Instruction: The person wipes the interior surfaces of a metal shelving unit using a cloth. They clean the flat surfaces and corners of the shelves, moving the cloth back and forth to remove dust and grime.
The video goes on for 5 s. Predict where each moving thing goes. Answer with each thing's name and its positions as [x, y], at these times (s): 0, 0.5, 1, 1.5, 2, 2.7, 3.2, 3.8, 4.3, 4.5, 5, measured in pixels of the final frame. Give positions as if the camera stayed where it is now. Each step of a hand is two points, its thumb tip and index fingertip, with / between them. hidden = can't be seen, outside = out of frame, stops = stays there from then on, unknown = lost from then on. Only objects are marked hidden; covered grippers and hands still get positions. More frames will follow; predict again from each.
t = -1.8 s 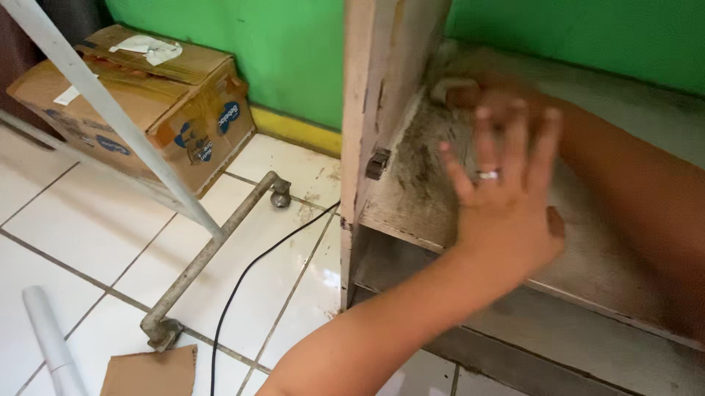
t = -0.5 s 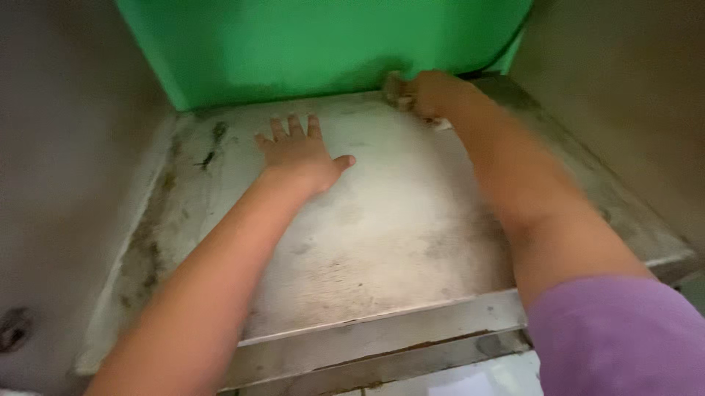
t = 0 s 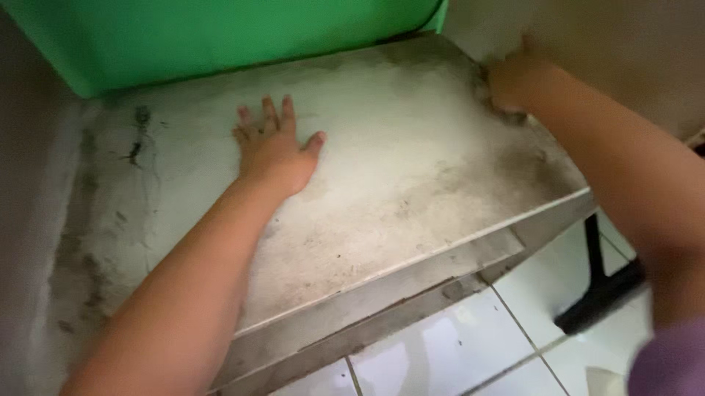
dirty beige cloth: [490, 90] [376, 156] [403, 134] [421, 126] [400, 137] [433, 82] [426, 80] [430, 76] [427, 101] [408, 63] [408, 27]
left hand: [319, 133]/[284, 94] [359, 109]/[348, 112] [389, 93]/[360, 80] [387, 85]/[364, 69] [394, 86]/[385, 75] [441, 49]/[435, 34] [446, 60]/[465, 55] [438, 56]/[442, 46] [465, 89]/[478, 76] outside [447, 24]/[434, 25]
right hand: [504, 89]/[502, 81] [369, 201]/[363, 133] [417, 202]/[420, 116] [481, 167]/[467, 112] [421, 177]/[427, 127] [421, 87]/[437, 55] [409, 114]/[423, 108] [408, 104]/[419, 102] [431, 134]/[441, 116] [425, 125]/[434, 117] [415, 105]/[415, 104]

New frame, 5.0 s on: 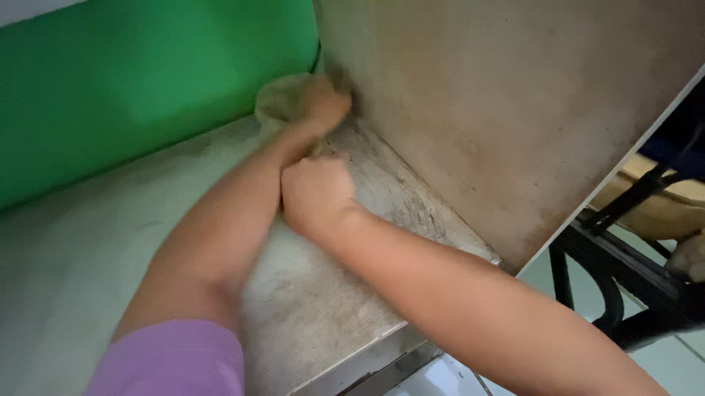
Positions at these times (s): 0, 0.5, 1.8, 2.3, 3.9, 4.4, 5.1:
dirty beige cloth: [292, 110] [293, 116] [336, 154] [260, 158] [348, 215] [314, 217] [320, 208]
left hand: [345, 94]/[336, 95] [380, 129]/[390, 129] [386, 187]/[398, 175] [338, 156]/[345, 132] [362, 149]/[367, 131] [405, 219]/[413, 212] [431, 254]/[441, 251]
right hand: [300, 199]/[304, 194] [309, 153]/[319, 138] [434, 185]/[443, 176] [403, 158]/[397, 146] [448, 186]/[447, 164] [438, 307]/[449, 237] [471, 342]/[469, 252]

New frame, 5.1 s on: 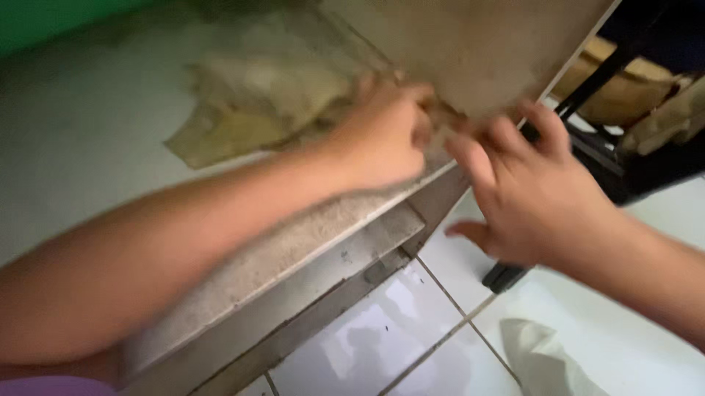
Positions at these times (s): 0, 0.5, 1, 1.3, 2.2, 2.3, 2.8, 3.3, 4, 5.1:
dirty beige cloth: [292, 105] [284, 110] [319, 122] [322, 110] [306, 105] [299, 101] [314, 113] [320, 110] [294, 77] [276, 60]
left hand: [414, 148]/[424, 146] [388, 113]/[388, 96] [447, 148]/[461, 138] [412, 105]/[434, 86] [399, 134]/[391, 128] [385, 118]/[381, 113] [434, 147]/[423, 155] [416, 149]/[417, 148] [362, 100]/[357, 100] [369, 64]/[379, 65]
right hand: [453, 229]/[455, 137] [440, 188]/[419, 98] [493, 231]/[495, 165] [502, 168]/[470, 116] [476, 158]/[447, 123] [484, 154]/[450, 122] [474, 135]/[459, 120] [450, 139]/[449, 122] [406, 96]/[414, 93] [380, 27]/[393, 17]

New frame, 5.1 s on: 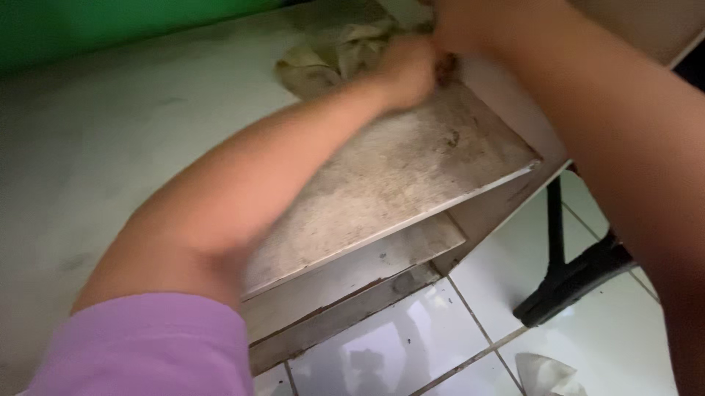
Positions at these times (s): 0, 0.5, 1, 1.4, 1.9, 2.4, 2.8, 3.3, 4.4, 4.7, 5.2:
dirty beige cloth: [342, 57] [336, 29] [341, 38] [373, 60] [367, 69] [353, 48] [347, 38] [322, 1] [350, 47] [355, 22] [344, 49]
left hand: [430, 68]/[439, 70] [409, 65]/[408, 58] [422, 55]/[425, 55] [424, 106]/[436, 96] [310, 48]/[304, 18] [312, 50]/[312, 11] [336, 74]/[331, 48] [281, 10]/outside [318, 56]/[319, 41] [299, 24]/outside [332, 77]/[330, 54]

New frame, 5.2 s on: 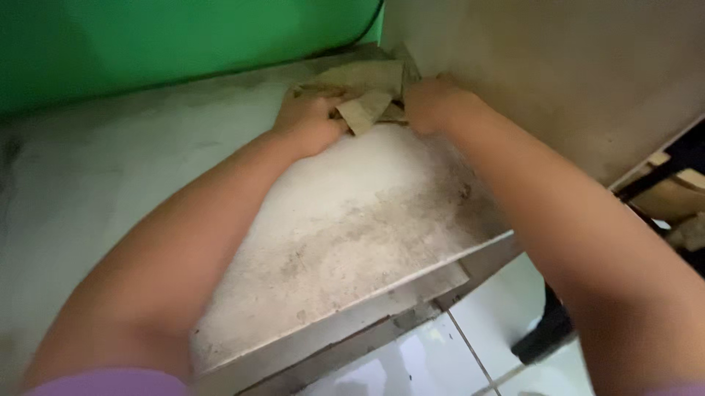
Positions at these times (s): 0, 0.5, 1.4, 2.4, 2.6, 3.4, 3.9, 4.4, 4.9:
dirty beige cloth: [363, 95] [461, 182] [416, 230] [525, 212] [479, 225] [385, 166] [369, 173] [359, 163] [360, 169]
left hand: [352, 120]/[351, 98] [414, 193]/[423, 184] [394, 211]/[398, 203] [475, 214]/[475, 185] [444, 230]/[442, 209] [294, 180]/[308, 128] [458, 188]/[464, 153] [470, 182]/[475, 163] [503, 186]/[469, 149]
right hand: [421, 119]/[424, 116] [536, 229]/[529, 226] [455, 286]/[440, 278] [572, 251]/[563, 233] [513, 246]/[508, 242] [470, 195]/[473, 171] [450, 208]/[469, 162] [454, 210]/[468, 201] [490, 253]/[532, 202]

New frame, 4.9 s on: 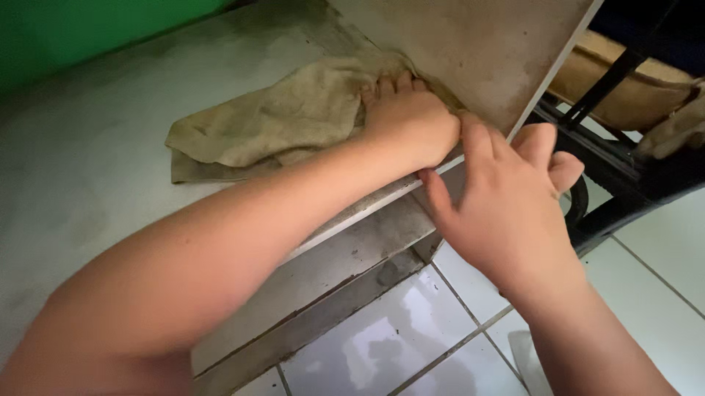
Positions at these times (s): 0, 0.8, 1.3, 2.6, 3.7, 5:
dirty beige cloth: [303, 119] [283, 98] [253, 67] [258, 55] [312, 53] [271, 30]
left hand: [449, 116]/[415, 83] [420, 76]/[379, 35] [393, 58]/[372, 60] [354, 50]/[350, 2] outside [355, 46]/[347, 48]
right hand: [428, 179]/[465, 120] [381, 126]/[407, 32] [380, 94]/[397, 30] [344, 82]/[337, 2] [330, 96]/[338, 62] [341, 88]/[355, 32]

